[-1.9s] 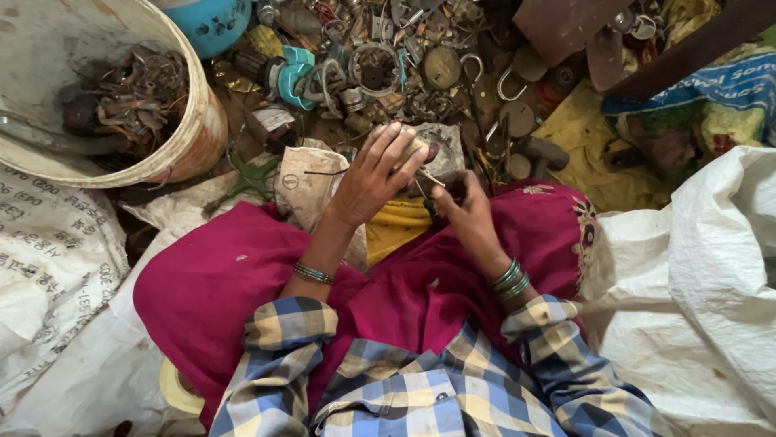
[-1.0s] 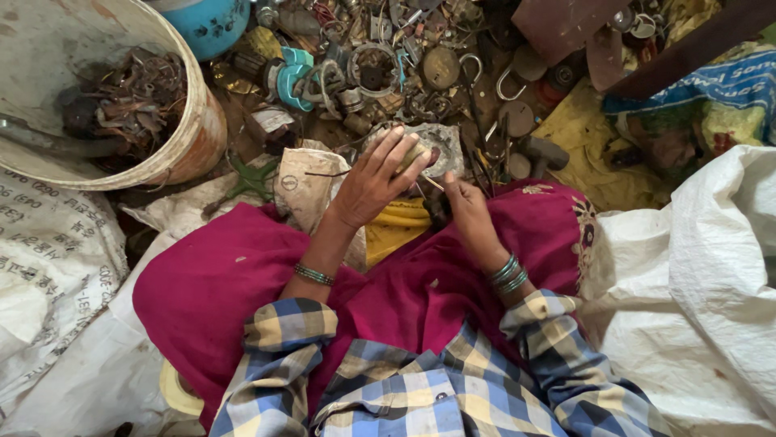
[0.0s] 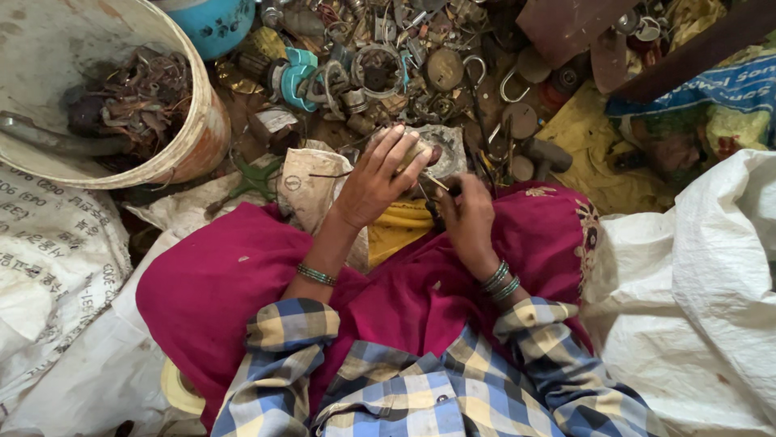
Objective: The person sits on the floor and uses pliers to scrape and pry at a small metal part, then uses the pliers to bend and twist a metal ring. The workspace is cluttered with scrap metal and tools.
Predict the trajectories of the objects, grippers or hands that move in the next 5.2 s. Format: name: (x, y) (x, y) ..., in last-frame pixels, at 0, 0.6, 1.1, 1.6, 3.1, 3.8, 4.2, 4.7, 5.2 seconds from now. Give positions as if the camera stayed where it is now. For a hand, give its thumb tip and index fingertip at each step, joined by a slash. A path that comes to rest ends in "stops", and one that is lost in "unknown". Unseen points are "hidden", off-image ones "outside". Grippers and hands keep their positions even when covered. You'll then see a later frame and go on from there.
right hand: (441, 185)/(451, 184) (442, 189)/(450, 186) (439, 186)/(449, 180) (441, 188)/(453, 187) (440, 189)/(439, 183) (444, 186)/(434, 188) (440, 197)/(452, 189) (444, 193)/(449, 192) (446, 183)/(440, 198)

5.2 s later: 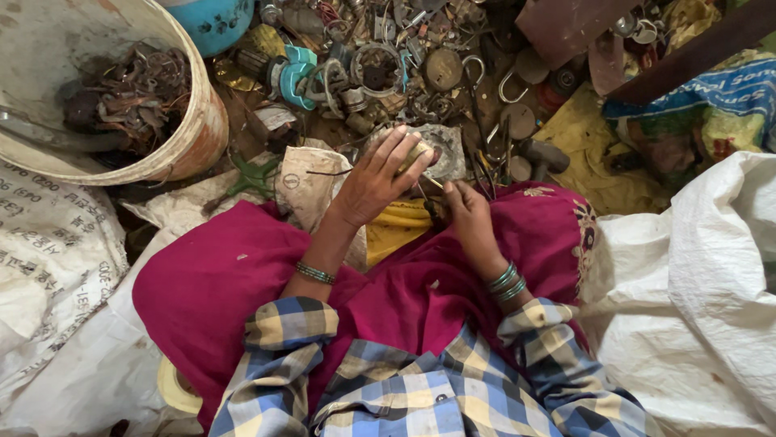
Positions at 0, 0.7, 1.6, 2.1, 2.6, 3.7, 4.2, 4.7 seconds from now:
right hand: (447, 183)/(441, 198) (444, 192)/(445, 182) (438, 187)/(434, 181) (446, 191)/(447, 186) (446, 187)/(444, 189) (443, 187)/(441, 184) (447, 193)/(450, 183) (449, 189)/(446, 191)

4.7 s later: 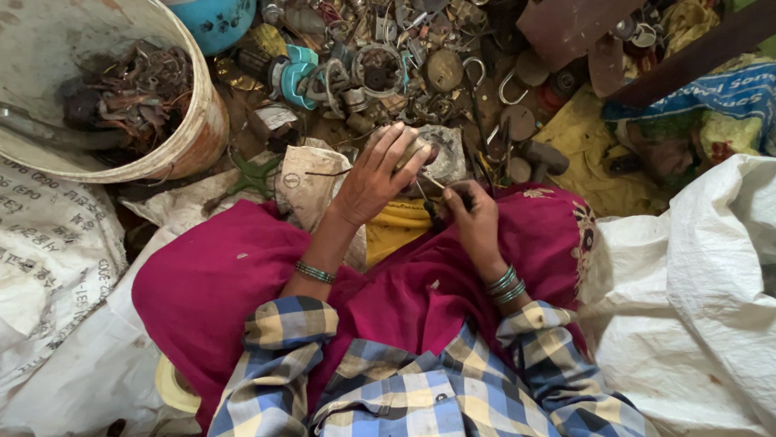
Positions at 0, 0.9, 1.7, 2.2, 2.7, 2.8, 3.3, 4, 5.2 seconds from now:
small motor stator with copper windings: (412, 152) (411, 151) (412, 153) (412, 151) (411, 151) (409, 149) (411, 151) (411, 151) (366, 143)
black-handled screwdriver: (445, 189) (445, 188) (446, 190) (447, 190) (447, 190) (446, 189) (446, 190) (444, 189) (424, 208)
left hand: (416, 172)/(426, 145) (414, 171)/(425, 144) (410, 168)/(426, 147) (409, 167)/(425, 145) (414, 171)/(424, 143) (412, 171)/(422, 143) (407, 167)/(424, 145) (408, 167)/(424, 145) (395, 153)/(366, 128)
right hand: (450, 190)/(447, 192) (452, 185)/(439, 190) (450, 181)/(438, 199) (455, 181)/(438, 202) (447, 192)/(453, 186) (443, 197)/(450, 185) (446, 192)/(456, 191) (447, 190)/(444, 198) (312, 41)/(307, 4)

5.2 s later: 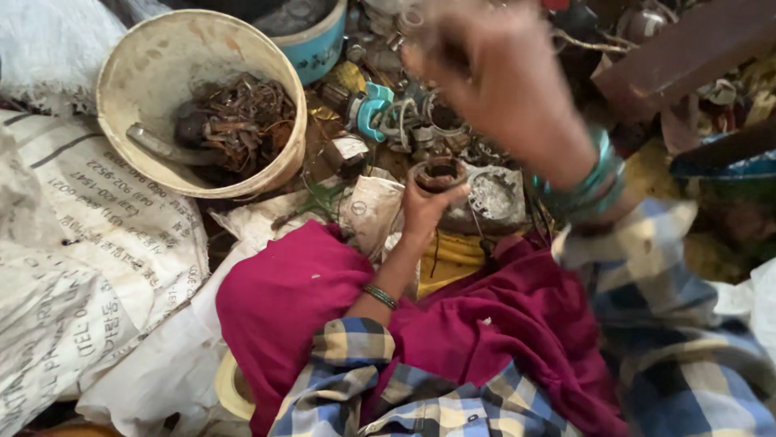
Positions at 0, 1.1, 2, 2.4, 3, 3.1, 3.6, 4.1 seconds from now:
small motor stator with copper windings: (439, 177) (473, 185) (463, 198) (459, 189) (458, 193) (455, 192) (439, 182) (437, 182)
black-handled screwdriver: (484, 239) (484, 239) (484, 239) (484, 239) (484, 239) (484, 239) (481, 238) (499, 220)
left hand: (466, 188)/(440, 164) (463, 191)/(459, 179) (467, 197)/(462, 174) (475, 196)/(452, 162) (474, 201)/(452, 169) (469, 201)/(449, 166) (450, 180)/(427, 157) (442, 176)/(430, 161)
right hand: (416, 97)/(416, 68) (494, 205)/(502, 182) (494, 204)/(486, 192) (505, 191)/(486, 205) (482, 205)/(475, 207) (481, 203)/(475, 202) (480, 245)/(500, 250) (489, 230)/(500, 232)

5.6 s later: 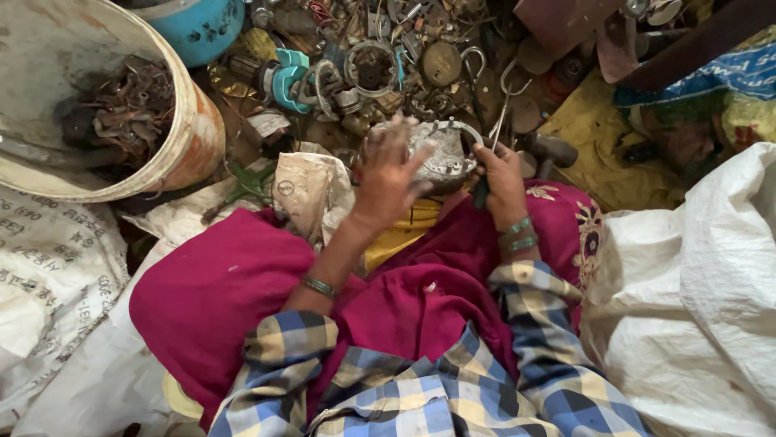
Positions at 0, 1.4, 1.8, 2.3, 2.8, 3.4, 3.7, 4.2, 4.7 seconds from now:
grey metal ring: (444, 151) (434, 142) (382, 142) (366, 131) (353, 122) (346, 124) (352, 120) (330, 113) (321, 99)
green-handled screwdriver: (491, 152) (481, 165) (475, 150) hidden hidden hidden hidden hidden hidden
metal pliers: hidden hidden hidden hidden hidden (499, 129) (511, 125) (420, 179) (414, 175)
left hand: (430, 184)/(434, 141) (416, 176)/(356, 113) (371, 143)/(377, 129) (337, 130)/(355, 113) (342, 133)/(344, 113) (343, 135)/(338, 107) (339, 127)/(348, 114) (339, 132)/(320, 95) (350, 124)/(346, 100)
right hand: (477, 145)/(475, 144) (463, 153)/(456, 161) (462, 158)/(452, 159) (477, 143)/(483, 136) (481, 154)/(483, 156) (477, 142)/(482, 144) (503, 139)/(503, 119) (426, 197)/(418, 163) (416, 204)/(415, 178)

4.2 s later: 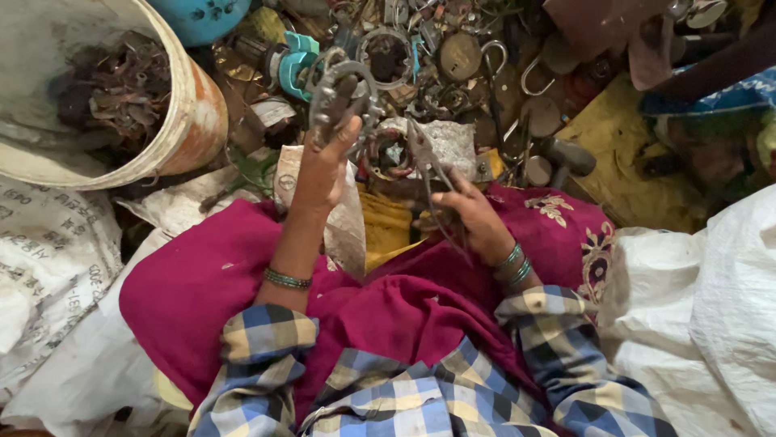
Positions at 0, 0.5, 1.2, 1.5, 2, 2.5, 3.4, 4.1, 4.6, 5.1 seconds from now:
grey metal ring: (343, 109) (334, 95) (358, 110) (365, 112) (365, 113) (372, 115) (381, 123) (377, 118) (375, 110) (367, 118)
metal pliers: (432, 180) (426, 175) (409, 183) (408, 183) (408, 184) (410, 185) (416, 187) (414, 182) (415, 174) (433, 187)
left hand: (351, 128)/(333, 89) (362, 120)/(359, 95) (349, 123)/(356, 101) (352, 127)/(353, 103) (352, 128)/(354, 106) (372, 125)/(367, 116) (370, 128)/(386, 127) (361, 126)/(385, 125) (360, 121)/(380, 117) (405, 150)/(400, 117)
right hand: (437, 198)/(430, 162) (426, 204)/(426, 178) (420, 213)/(411, 186) (418, 215)/(410, 188) (418, 215)/(409, 190) (419, 219)/(412, 189) (424, 226)/(408, 203) (423, 225)/(417, 200) (433, 204)/(437, 177) (430, 199)/(416, 185)

